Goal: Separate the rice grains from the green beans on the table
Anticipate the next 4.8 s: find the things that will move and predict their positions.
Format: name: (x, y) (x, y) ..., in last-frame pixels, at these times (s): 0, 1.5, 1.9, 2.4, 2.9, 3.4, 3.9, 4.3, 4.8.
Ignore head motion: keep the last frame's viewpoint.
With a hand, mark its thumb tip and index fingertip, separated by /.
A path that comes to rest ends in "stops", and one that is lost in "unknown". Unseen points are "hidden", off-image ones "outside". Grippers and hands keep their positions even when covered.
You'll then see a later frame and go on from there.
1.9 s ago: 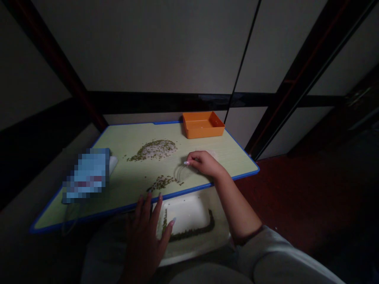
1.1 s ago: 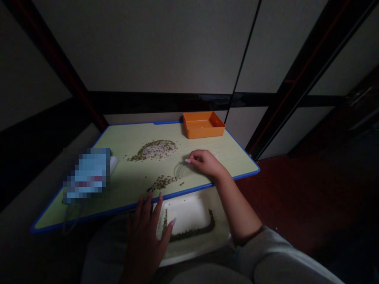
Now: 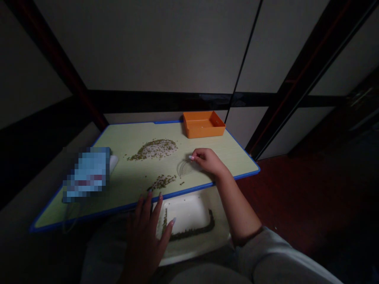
clear plastic protractor: (188, 167) (189, 170) (189, 172) (189, 173) (187, 173) (188, 172) (187, 171) (185, 173) (186, 179)
right hand: (191, 157)/(194, 162) (189, 161)/(191, 165) (189, 162)/(192, 166) (189, 163)/(193, 167) (187, 163)/(191, 167) (188, 162)/(192, 166) (187, 161)/(190, 165) (185, 166)/(192, 169) (184, 171)/(193, 172)

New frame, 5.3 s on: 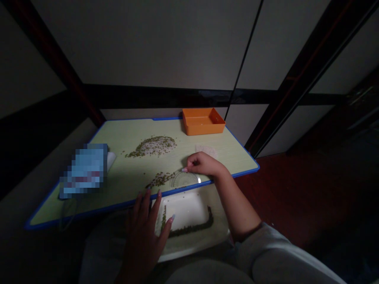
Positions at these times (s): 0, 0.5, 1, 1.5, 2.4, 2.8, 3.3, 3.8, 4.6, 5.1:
clear plastic protractor: (185, 180) (185, 180) (177, 162) (184, 171) (187, 166) (184, 160) (182, 163) (182, 164) (181, 166) (182, 168)
right hand: (184, 172)/(193, 171) (184, 172)/(192, 172) (187, 153)/(191, 160) (183, 164)/(190, 168) (189, 158)/(193, 161) (191, 153)/(193, 159) (186, 156)/(189, 161) (185, 157)/(189, 163) (184, 159)/(189, 165) (184, 161)/(190, 165)

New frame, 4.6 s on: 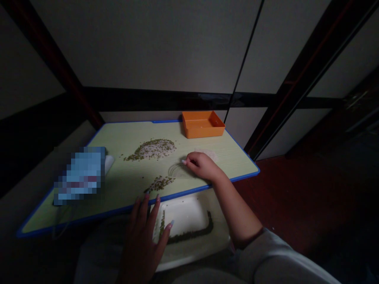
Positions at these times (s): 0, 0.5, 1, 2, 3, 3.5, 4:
clear plastic protractor: (181, 170) (181, 171) (190, 156) (186, 157) (176, 179) (179, 170) (183, 159)
right hand: (184, 163)/(189, 168) (184, 164)/(190, 169) (196, 152)/(198, 155) (191, 153)/(194, 157) (174, 172)/(184, 175) (183, 163)/(187, 167) (190, 154)/(193, 159)

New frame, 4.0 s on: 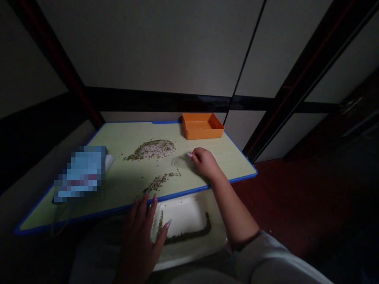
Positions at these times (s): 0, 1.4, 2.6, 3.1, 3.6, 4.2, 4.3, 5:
clear plastic protractor: (182, 160) (190, 172) (186, 170) (186, 174) stops
right hand: (190, 155)/(192, 160) (194, 165)/(199, 169) (189, 163)/(195, 167) (189, 166)/(194, 170) (187, 168)/(193, 172) (188, 168)/(193, 172) stops

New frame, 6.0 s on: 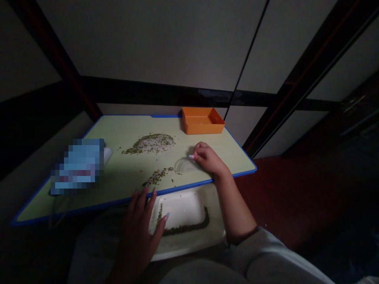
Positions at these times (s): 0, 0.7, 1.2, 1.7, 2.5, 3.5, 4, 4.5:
clear plastic protractor: (187, 166) (188, 168) (188, 171) (187, 167) (191, 174) (185, 172) (186, 168) (187, 169)
right hand: (190, 156)/(195, 161) (189, 160)/(194, 163) (189, 163)/(193, 166) (189, 158)/(192, 162) (189, 163)/(191, 166) (185, 163)/(189, 166) (188, 161)/(193, 165) (189, 161)/(197, 165)

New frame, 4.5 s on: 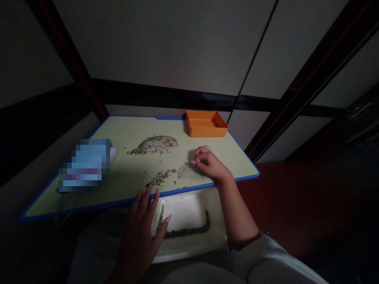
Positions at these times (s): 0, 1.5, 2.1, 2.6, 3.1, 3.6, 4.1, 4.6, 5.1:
clear plastic protractor: (190, 171) (187, 172) (187, 173) (186, 173) (185, 174) (182, 176) (182, 179) stops
right hand: (192, 163)/(200, 168) (190, 164)/(198, 169) (189, 165)/(197, 170) (187, 164)/(194, 169) (185, 165)/(190, 168) (182, 169)/(190, 171) (181, 171)/(189, 173) stops

